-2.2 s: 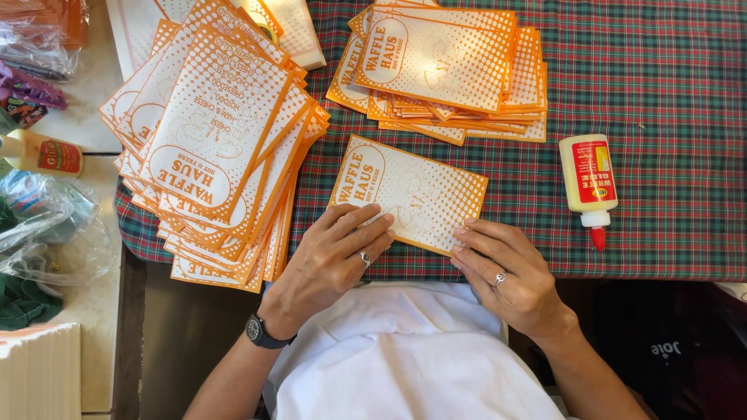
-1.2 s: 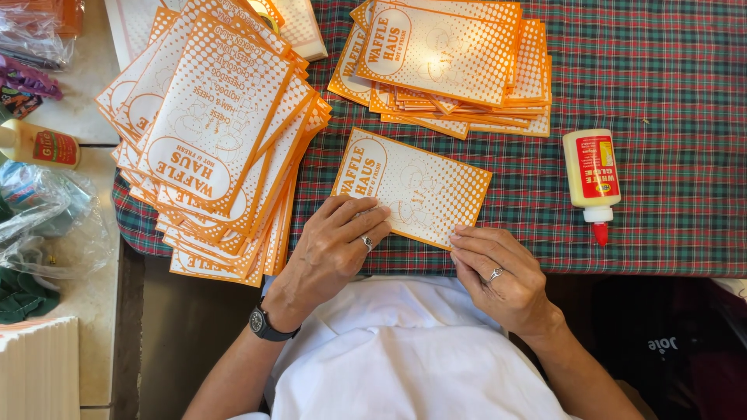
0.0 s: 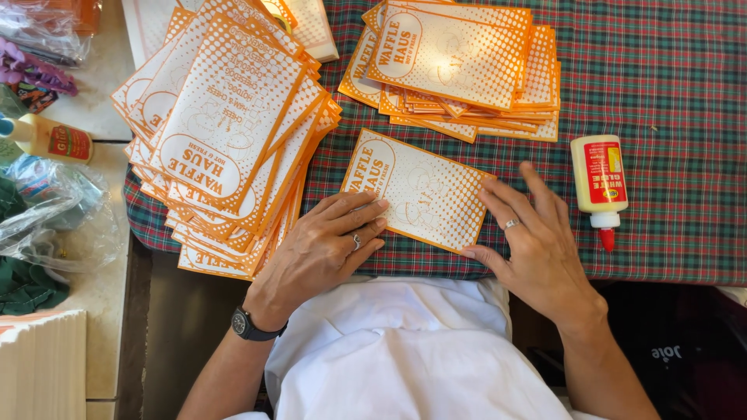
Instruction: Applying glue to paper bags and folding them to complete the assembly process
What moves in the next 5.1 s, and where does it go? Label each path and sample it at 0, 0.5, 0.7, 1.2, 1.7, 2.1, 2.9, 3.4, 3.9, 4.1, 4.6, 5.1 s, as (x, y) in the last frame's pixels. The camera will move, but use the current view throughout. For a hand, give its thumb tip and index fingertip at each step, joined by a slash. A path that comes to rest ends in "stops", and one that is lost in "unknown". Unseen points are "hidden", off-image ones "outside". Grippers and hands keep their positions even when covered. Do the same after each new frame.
white glue bottle with red cap: (600, 182) (600, 182) (600, 182) (600, 182) (600, 182) (600, 182) (600, 182) (593, 185) (629, 191) (589, 197) (587, 157) (580, 224)
orange and white Waffle Haus paper bag: (418, 191) (409, 192) (413, 191) (416, 191) (414, 198) (420, 198) (231, 103) (227, 116) stops
orange and white Waffle Haus paper bag: (447, 54) (447, 54) (447, 54) (447, 54) (447, 54) (445, 80) (437, 195) (440, 195) (444, 196) (444, 195) (440, 193) (440, 201)
left hand: (382, 240)/(387, 221) (447, 205)/(453, 203) (453, 189)/(454, 181) (344, 158)/(348, 133) (437, 220)/(386, 141) (444, 293)/(426, 216) (211, 57)/(176, 14) (454, 251)/(452, 220) (449, 180)/(439, 192) (426, 196)/(451, 165) (443, 218)/(474, 209) (480, 257)/(460, 214)
right hand: (466, 251)/(483, 191) (466, 255)/(483, 180) (467, 255)/(480, 180) (472, 249)/(481, 175) (491, 162)/(497, 149) (465, 133)/(460, 96) (464, 252)/(460, 220) (578, 196)/(608, 161) (631, 204)/(659, 179) (581, 206)/(614, 186) (576, 162)/(613, 157) (575, 235)/(604, 214)

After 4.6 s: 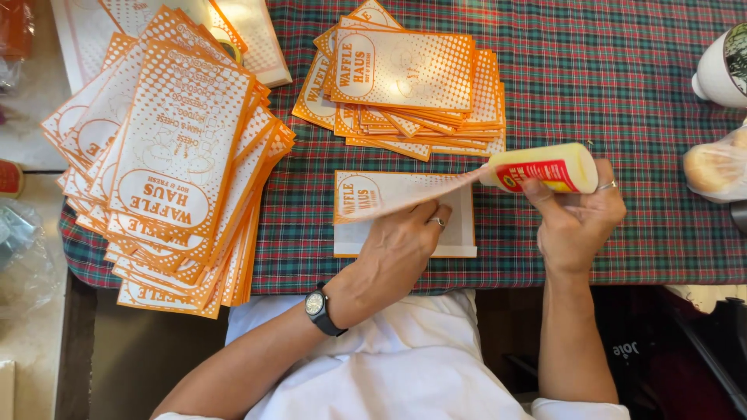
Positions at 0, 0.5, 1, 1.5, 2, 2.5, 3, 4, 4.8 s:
white glue bottle with red cap: (537, 171) (536, 234) (554, 249) (471, 251) (423, 233) (547, 207) stops
left hand: (408, 235)/(437, 225) (446, 270)/(425, 229) (440, 249)/(427, 225) (438, 208)/(422, 222) (408, 162)/(435, 205) (403, 290)/(405, 286) (357, 254)/(372, 240) (364, 261)/(368, 236) (430, 213)/(430, 181)
right hand: (527, 176)/(560, 170) (532, 245)/(557, 224) (546, 259)/(577, 244) (464, 266)/(493, 246) (420, 252)/(442, 225) (557, 191)/(580, 172) (455, 254)/(450, 241) (456, 257)/(459, 174) (458, 257)/(455, 181)

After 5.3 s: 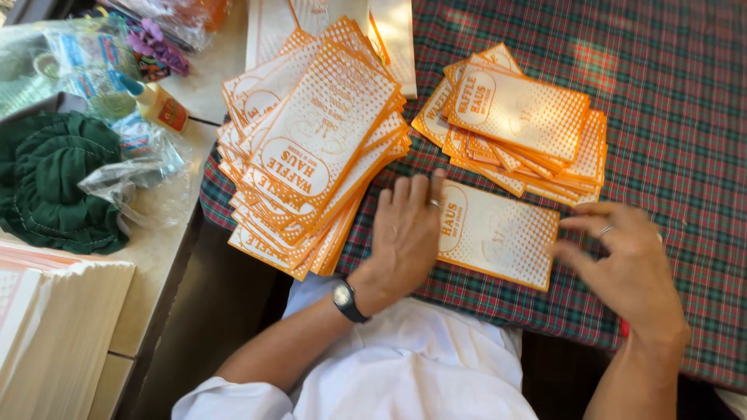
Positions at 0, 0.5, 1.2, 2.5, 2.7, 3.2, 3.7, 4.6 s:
white glue bottle with red cap: (641, 265) (641, 265) (636, 269) (623, 257) (623, 263) (622, 231) (654, 294) (525, 274)
orange and white Waffle Haus paper bag: (486, 232) (475, 266) (330, 118) stops
orange and white Waffle Haus paper bag: (517, 112) (518, 121) (485, 231) (492, 231) (484, 232) (478, 222) (477, 233) (487, 203)
left hand: (431, 208)/(438, 171) (470, 304)/(510, 279) (487, 251)/(492, 223) (495, 246)/(517, 242) (492, 258)/(513, 243) (510, 270)/(510, 232) (504, 301)/(509, 237) (511, 224)/(494, 233)
right hand: (554, 249)/(565, 223) (550, 174)/(530, 156) (625, 270)/(668, 249) (617, 263)/(655, 262) (618, 269)/(655, 272) (614, 234)/(648, 236) (653, 306)/(689, 300) (510, 286)/(543, 270)

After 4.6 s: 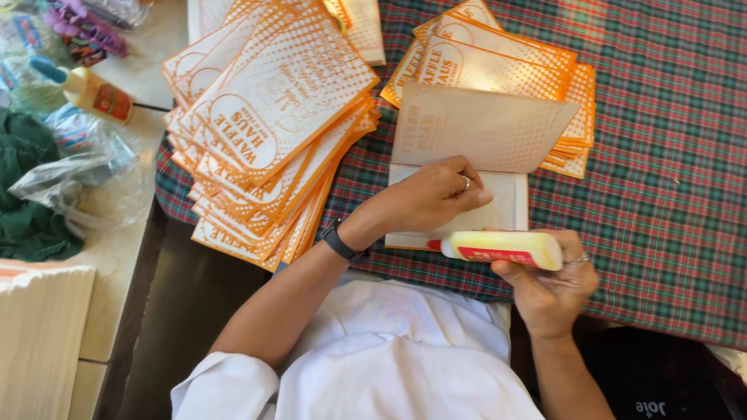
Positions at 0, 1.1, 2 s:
white glue bottle with red cap: (502, 249) (611, 227) (616, 220)
orange and white Waffle Haus paper bag: (463, 175) (459, 178) (459, 208)
left hand: (487, 196)/(471, 207) (484, 143)/(443, 83) (414, 247)/(424, 240)
right hand: (487, 262)/(522, 243) (634, 211)/(660, 202) (509, 257)/(505, 246)

